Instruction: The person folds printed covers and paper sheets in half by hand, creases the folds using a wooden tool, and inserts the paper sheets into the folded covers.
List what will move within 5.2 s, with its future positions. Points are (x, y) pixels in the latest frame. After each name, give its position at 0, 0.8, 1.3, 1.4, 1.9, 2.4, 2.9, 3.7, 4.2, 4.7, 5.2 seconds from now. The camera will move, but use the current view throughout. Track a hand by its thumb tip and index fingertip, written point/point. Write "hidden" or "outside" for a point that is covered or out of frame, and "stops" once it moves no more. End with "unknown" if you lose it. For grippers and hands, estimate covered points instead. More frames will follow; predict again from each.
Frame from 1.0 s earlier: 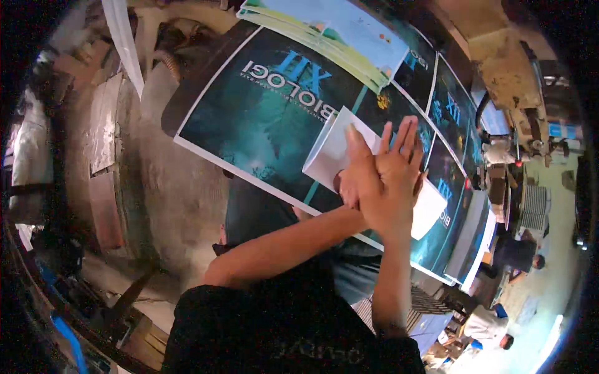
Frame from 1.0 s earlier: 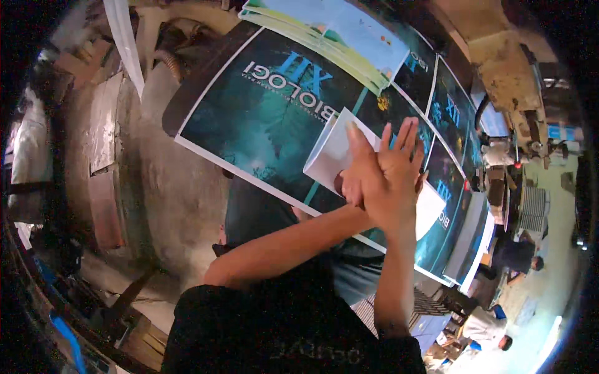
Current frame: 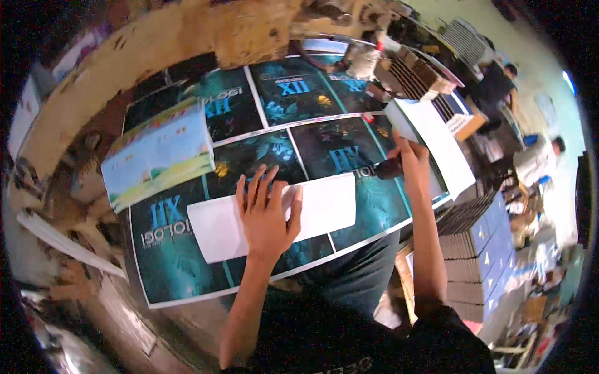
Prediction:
creased bundle of white-backed covers: (273, 217) (271, 220) (271, 235) (274, 223) (277, 224) (273, 218) (271, 220) (265, 211) (258, 221) (262, 219) (264, 219)
flat white paper sheet: (437, 145) (437, 145) (437, 145) (437, 145) (437, 145) (437, 145) (446, 146) (207, 205) (257, 220) (258, 219) (261, 223)
left hand: (294, 193)/(284, 187) (216, 260)/(180, 231) (194, 264)/(165, 242) (188, 254)/(161, 231) (222, 231)/(204, 211) (191, 215)/(198, 206) (215, 234)/(198, 227) (160, 250)/(149, 239) (208, 233)/(185, 222) (203, 253)/(162, 217) (195, 246)/(169, 226)
right hand: (401, 131)/(397, 154) (343, 244)/(347, 218) (365, 250)/(367, 234) (374, 256)/(369, 227) (316, 208)/(326, 191) (318, 206)/(335, 185) (450, 186)/(454, 169) (333, 255)/(318, 235) (323, 231)/(344, 193) (323, 226)/(327, 202) (332, 229)/(332, 206)

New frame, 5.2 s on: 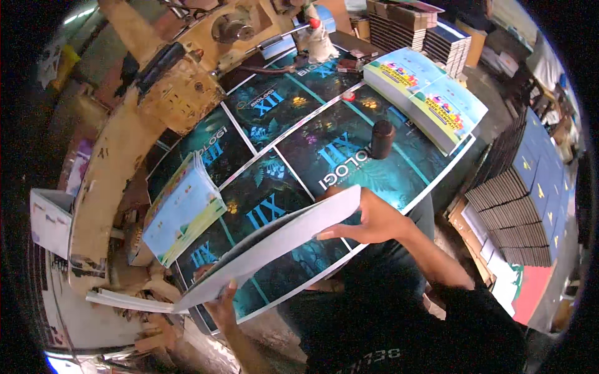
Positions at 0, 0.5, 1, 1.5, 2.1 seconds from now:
creased bundle of white-backed covers: (271, 243) (273, 235) (285, 237) (279, 243) (274, 244)
flat white paper sheet: (273, 246) (274, 234) (289, 239) (280, 245) (273, 246)
left hand: (230, 280)/(206, 270) (237, 283)/(218, 265) (254, 267)/(245, 256) (241, 287)/(223, 277) (223, 288)/(218, 282)
right hand: (325, 238)/(320, 215) (322, 228)/(315, 203) (322, 215)/(317, 187) (333, 221)/(335, 191) (335, 222)/(339, 203)

